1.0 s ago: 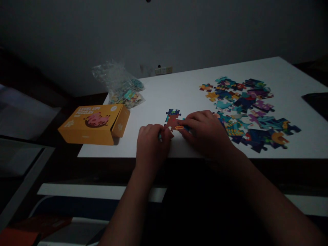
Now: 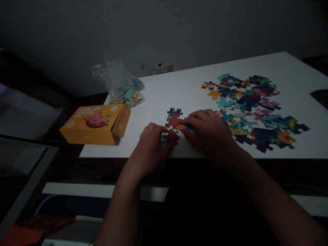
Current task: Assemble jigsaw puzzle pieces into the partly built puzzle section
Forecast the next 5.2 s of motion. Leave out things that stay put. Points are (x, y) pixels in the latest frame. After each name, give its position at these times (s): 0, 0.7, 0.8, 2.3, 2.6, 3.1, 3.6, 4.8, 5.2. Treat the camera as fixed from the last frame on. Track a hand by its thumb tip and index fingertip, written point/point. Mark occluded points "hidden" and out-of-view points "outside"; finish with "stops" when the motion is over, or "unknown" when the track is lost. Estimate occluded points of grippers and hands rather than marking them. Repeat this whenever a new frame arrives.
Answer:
reddish-brown puzzle piece: (171, 137) (168, 135) (166, 135) (169, 128) (170, 129) (170, 133) (172, 134) stops
left hand: (167, 144)/(170, 136) (168, 139)/(166, 131) (167, 138)/(166, 133) (164, 122)/(165, 122) (163, 124)/(158, 127) (169, 137)/(175, 125) (165, 141)/(174, 130) (167, 140)/(174, 128) (167, 139)/(174, 130)
right hand: (183, 126)/(180, 125) (182, 126)/(179, 123) (182, 126)/(179, 124) (183, 126)/(181, 123) (183, 126)/(181, 123) (183, 125)/(181, 122) (185, 127)/(182, 123) (188, 129)/(179, 123) (209, 124)/(199, 114)

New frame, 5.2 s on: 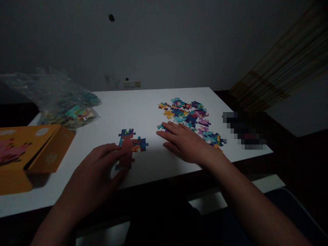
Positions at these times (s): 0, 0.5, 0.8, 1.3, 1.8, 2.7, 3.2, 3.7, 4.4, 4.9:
blue puzzle piece with red and teal edges: hidden hidden hidden hidden hidden (164, 129) (156, 137) (158, 131) (156, 128) (157, 127)
right hand: (165, 143)/(157, 133) (192, 157)/(190, 140) (196, 142)/(189, 130) (175, 152)/(170, 137) (184, 126)/(179, 115) (160, 119)/(166, 131) (155, 127)/(159, 143) (154, 131)/(166, 123) (157, 132)/(167, 129) (158, 131)/(167, 129)

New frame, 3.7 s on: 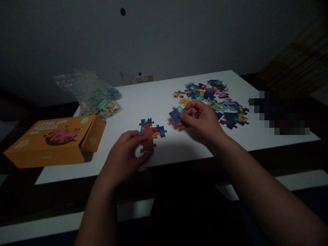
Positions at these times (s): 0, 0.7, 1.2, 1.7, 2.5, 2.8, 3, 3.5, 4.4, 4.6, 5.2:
blue puzzle piece with red and teal edges: (177, 117) (176, 113) (176, 113) (173, 127) (227, 119) hidden hidden hidden hidden hidden hidden
teal leaf-patterned puzzle piece: (199, 121) (199, 121) (199, 121) (199, 121) (199, 121) (197, 120) (200, 123) (200, 123) (193, 131) stops
left hand: (148, 151)/(149, 139) (148, 150)/(149, 139) (148, 151)/(149, 139) (148, 149)/(149, 140) (150, 148)/(145, 140) (149, 148)/(146, 140) (148, 148)/(148, 140) (146, 151)/(151, 138) (151, 152)/(148, 127) (151, 149)/(149, 128) (151, 149)/(148, 131)
right hand: (174, 116)/(185, 110) (177, 117)/(186, 114) (178, 117)/(187, 115) (180, 127)/(173, 123) (222, 116)/(219, 116) (193, 126)/(196, 114) (195, 127)/(197, 121) (198, 128)/(198, 119) (195, 138)/(192, 120) (193, 136)/(190, 124) (193, 137)/(188, 128)

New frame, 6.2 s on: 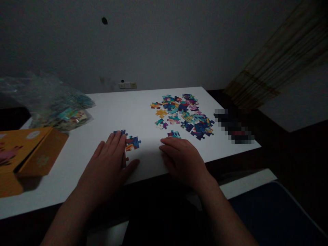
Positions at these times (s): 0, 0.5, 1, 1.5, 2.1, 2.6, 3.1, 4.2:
navy puzzle piece with a red tab: hidden hidden hidden hidden (200, 133) (200, 133) (198, 132) (210, 148)
left hand: (132, 158)/(126, 137) (133, 158)/(128, 138) (134, 159)/(133, 140) (135, 160)/(134, 141) (133, 157)/(131, 138) (133, 156)/(131, 139) (131, 157)/(127, 138) (131, 157)/(128, 137)
right hand: (165, 153)/(158, 148) (170, 123)/(164, 121) (168, 115)/(158, 114) (174, 115)/(161, 106) (175, 166)/(170, 150) (172, 164)/(169, 149) (200, 133)/(196, 126) (210, 151)/(207, 148)

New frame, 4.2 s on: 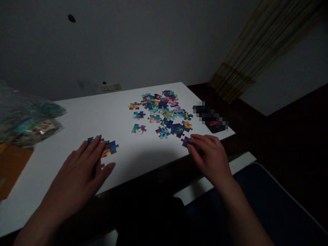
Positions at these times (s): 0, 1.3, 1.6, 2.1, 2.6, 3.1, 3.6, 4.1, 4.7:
navy puzzle piece with an orange curl: (187, 126) (122, 152) (118, 153) (135, 147) hidden hidden hidden hidden hidden
left hand: (110, 163)/(106, 142) (102, 162)/(107, 150) (107, 165)/(108, 149) (101, 162)/(96, 142) (98, 163)/(107, 157) (98, 165)/(106, 157) (101, 164)/(107, 151) (102, 163)/(107, 149) (102, 163)/(110, 146)
right hand: (188, 146)/(187, 142) (122, 150)/(120, 148) (120, 151)/(119, 151) (137, 139)/(131, 139) (118, 154)/(115, 154) (119, 152)/(107, 158) (116, 151)/(112, 148) (114, 150)/(113, 147) (116, 146)/(111, 148)

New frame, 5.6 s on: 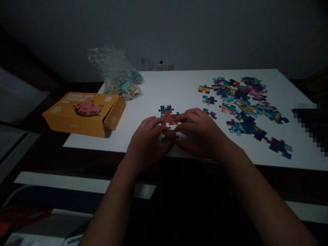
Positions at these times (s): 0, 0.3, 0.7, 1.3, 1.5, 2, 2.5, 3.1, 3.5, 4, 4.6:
navy puzzle piece with an orange curl: hidden hidden hidden hidden hidden hidden (199, 127) (211, 127) (218, 128) (229, 128) (229, 128)
left hand: (169, 140)/(171, 133) (167, 139)/(169, 132) (167, 135)/(167, 126) (170, 135)/(171, 127) (170, 135)/(171, 127) (174, 135)/(174, 117) (180, 129)/(173, 111) (177, 129)/(173, 113) stops
right hand: (176, 137)/(171, 134) (174, 139)/(167, 132) (173, 131)/(167, 129) (178, 131)/(169, 130) (178, 131)/(169, 130) (192, 121)/(180, 122) (209, 142)/(198, 131) (197, 136)/(193, 120) (229, 140)/(205, 129) (255, 144)/(254, 127) (238, 103)/(235, 101)

